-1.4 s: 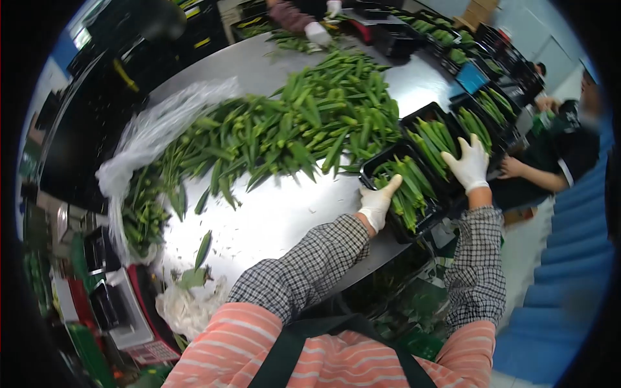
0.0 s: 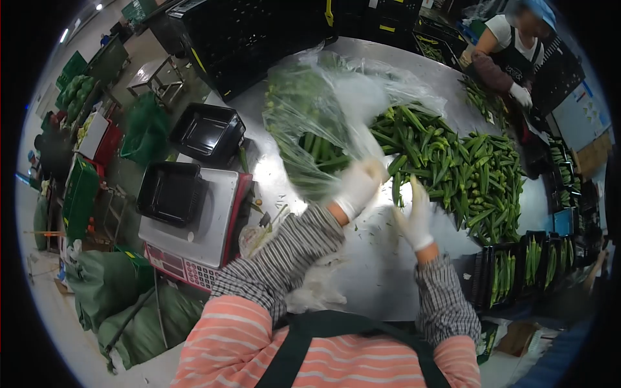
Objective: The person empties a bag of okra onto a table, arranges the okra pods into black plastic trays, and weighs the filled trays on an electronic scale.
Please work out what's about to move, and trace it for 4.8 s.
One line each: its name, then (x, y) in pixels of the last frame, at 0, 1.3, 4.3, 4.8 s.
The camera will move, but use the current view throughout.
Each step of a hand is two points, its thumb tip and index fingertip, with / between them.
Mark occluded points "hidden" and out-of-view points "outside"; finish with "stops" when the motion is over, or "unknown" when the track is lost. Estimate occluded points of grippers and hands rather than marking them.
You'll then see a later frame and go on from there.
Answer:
clear plastic okra bag: (330, 121) (399, 191) (467, 78) (417, 105)
left hand: (374, 171)/(375, 174) (280, 98)/(277, 98) (399, 3)/(386, 6) unknown
right hand: (394, 208)/(411, 180) (497, 311)/(496, 296) unknown

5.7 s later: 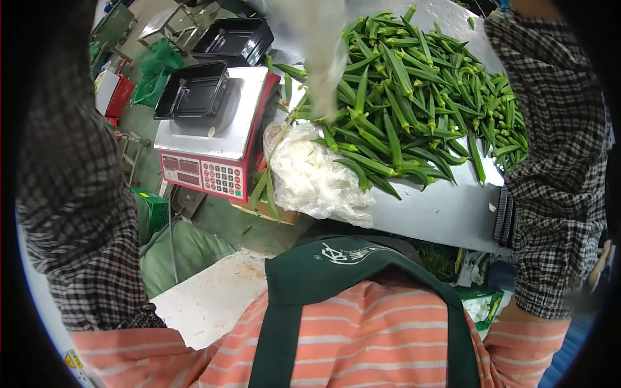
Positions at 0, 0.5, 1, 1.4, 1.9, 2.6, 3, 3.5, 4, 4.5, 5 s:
clear plastic okra bag: (315, 48) (248, 63) (292, 169) (292, 158) (309, 177) stops
bunch of okra pods: hidden hidden hidden hidden hidden (417, 79) (456, 78) (460, 113) (465, 112) (425, 134) (458, 134)
bunch of okra pods: hidden hidden hidden hidden hidden hidden hidden (399, 91) (408, 107) (389, 133) (376, 156)

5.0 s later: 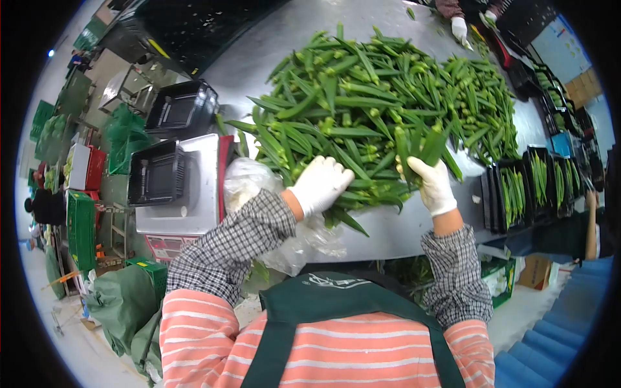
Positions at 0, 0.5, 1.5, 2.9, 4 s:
bunch of okra pods: (419, 150) (240, 107) (191, 153) (179, 164) (179, 164)
bunch of okra pods: (342, 197) (126, 174) (161, 191) (172, 189) (148, 199)
left hand: (333, 186)/(344, 175) (138, 185)/(128, 168) (164, 199)/(156, 173) (176, 178)/(172, 167) (124, 191)/(126, 181)
right hand: (411, 158)/(408, 148) (205, 145)/(203, 135) (161, 157)/(162, 150) (274, 160)/(274, 135) (155, 172)/(153, 156)

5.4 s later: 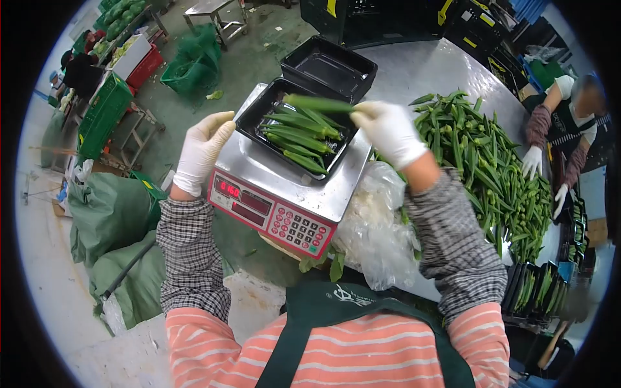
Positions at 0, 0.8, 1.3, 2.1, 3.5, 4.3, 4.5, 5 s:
black plastic tray: (296, 131) (295, 131) (474, 205) (506, 289) stops
black plastic tray: (329, 70) (329, 70) (338, 71) (308, 53) (281, 116) stops
bunch of okra pods: (306, 124) (306, 124) (472, 199) (505, 291) stops
bunch of okra pods: (294, 144) (294, 144) (470, 219) (494, 291) stops
bunch of okra pods: hidden hidden hidden hidden hidden hidden (479, 257) (461, 261)
left hand: (230, 125)/(230, 114) (241, 73)/(238, 64) (327, 92)/(337, 83) (297, 83)/(304, 77) (458, 215)/(449, 206) (443, 222)/(447, 213) (431, 223)/(439, 213) (429, 228)/(443, 212)
right hand: (360, 120)/(362, 111) (330, 155)/(336, 169) (483, 251)/(475, 244) (476, 303)/(469, 303) (495, 265)/(497, 264) (469, 261)/(473, 254) (481, 266)/(485, 259) (469, 267)/(473, 253)

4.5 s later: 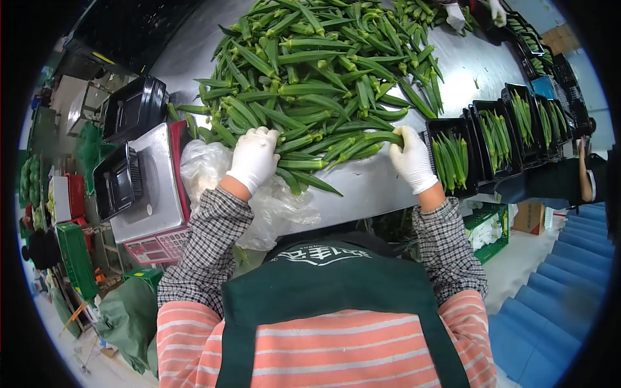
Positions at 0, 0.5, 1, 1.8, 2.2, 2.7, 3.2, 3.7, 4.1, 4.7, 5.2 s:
bunch of okra pods: (380, 139) (366, 156) (375, 153) (345, 169) (384, 137) (319, 109) (404, 91) (401, 84) (332, 62) (461, 145) (442, 184)
bunch of okra pods: hidden (294, 153) (299, 161) (303, 175) (308, 172) (313, 178) (319, 173) (247, 70) (218, 91) (315, 129) (107, 135)
green leaf: hidden hidden hidden hidden hidden hidden hidden (283, 85) (237, 78) (396, 188) hidden
left hand: (273, 153)/(274, 136) (278, 158)/(280, 130) (278, 163)/(288, 143) (283, 179)/(295, 152) (290, 179)/(304, 151) (295, 177)/(303, 159) (305, 172)/(311, 157) (263, 91)/(269, 68) (203, 87)/(223, 69) (288, 113)/(329, 97) (99, 151)/(121, 101)
right hand: (392, 147)/(391, 137) (381, 156)/(375, 138) (388, 162)/(389, 148) (360, 165)/(353, 155) (381, 151)/(378, 133) (332, 123)/(331, 103) (390, 93)/(386, 87) (398, 90)/(387, 88) (312, 81)/(305, 76) (437, 184)/(436, 169) (428, 212)/(428, 201)

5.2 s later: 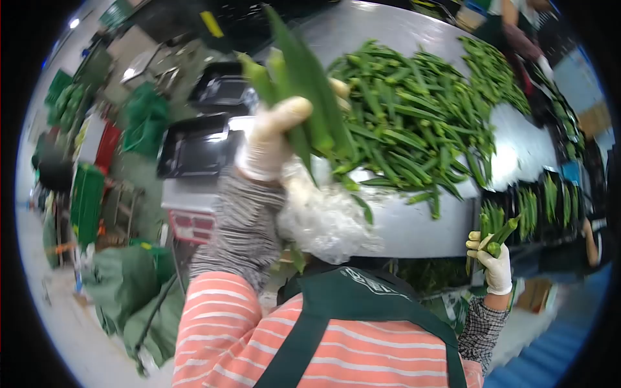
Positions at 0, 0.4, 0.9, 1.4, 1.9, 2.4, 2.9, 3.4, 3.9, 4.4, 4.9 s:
black plastic tray: (194, 146) (194, 146) (194, 146) (194, 146) (194, 146) (194, 146) (194, 146) (194, 146) (194, 146) (222, 158) (312, 150)
bunch of okra pods: (493, 236) (403, 153) (202, 149) (214, 157) (214, 157) (214, 157) (214, 157) (214, 157) (214, 157) (220, 158) (309, 147)
bunch of okra pods: (303, 97) (199, 152) (214, 172) (214, 172) (214, 172) (214, 172) (214, 172) (214, 172) (214, 172) (219, 173) (306, 161)
left hand: (308, 107)/(326, 78) (200, 160)/(202, 143) (151, 162)/(145, 143) (156, 162)/(156, 155) (180, 167)/(178, 157) (181, 174)/(180, 162) (143, 172)/(144, 165) (193, 139)/(195, 132) (145, 125)/(143, 122) (189, 157)/(188, 146) (208, 112)/(205, 99)
right hand: (480, 254)/(482, 246) (389, 187)/(381, 162) (211, 165)/(216, 147) (247, 140)/(250, 132) (232, 147)/(235, 144) (278, 141)/(277, 133) (283, 149)/(284, 143) (259, 154)/(258, 149) (278, 153)/(278, 147) (242, 169)/(264, 168) (363, 173)/(359, 178)

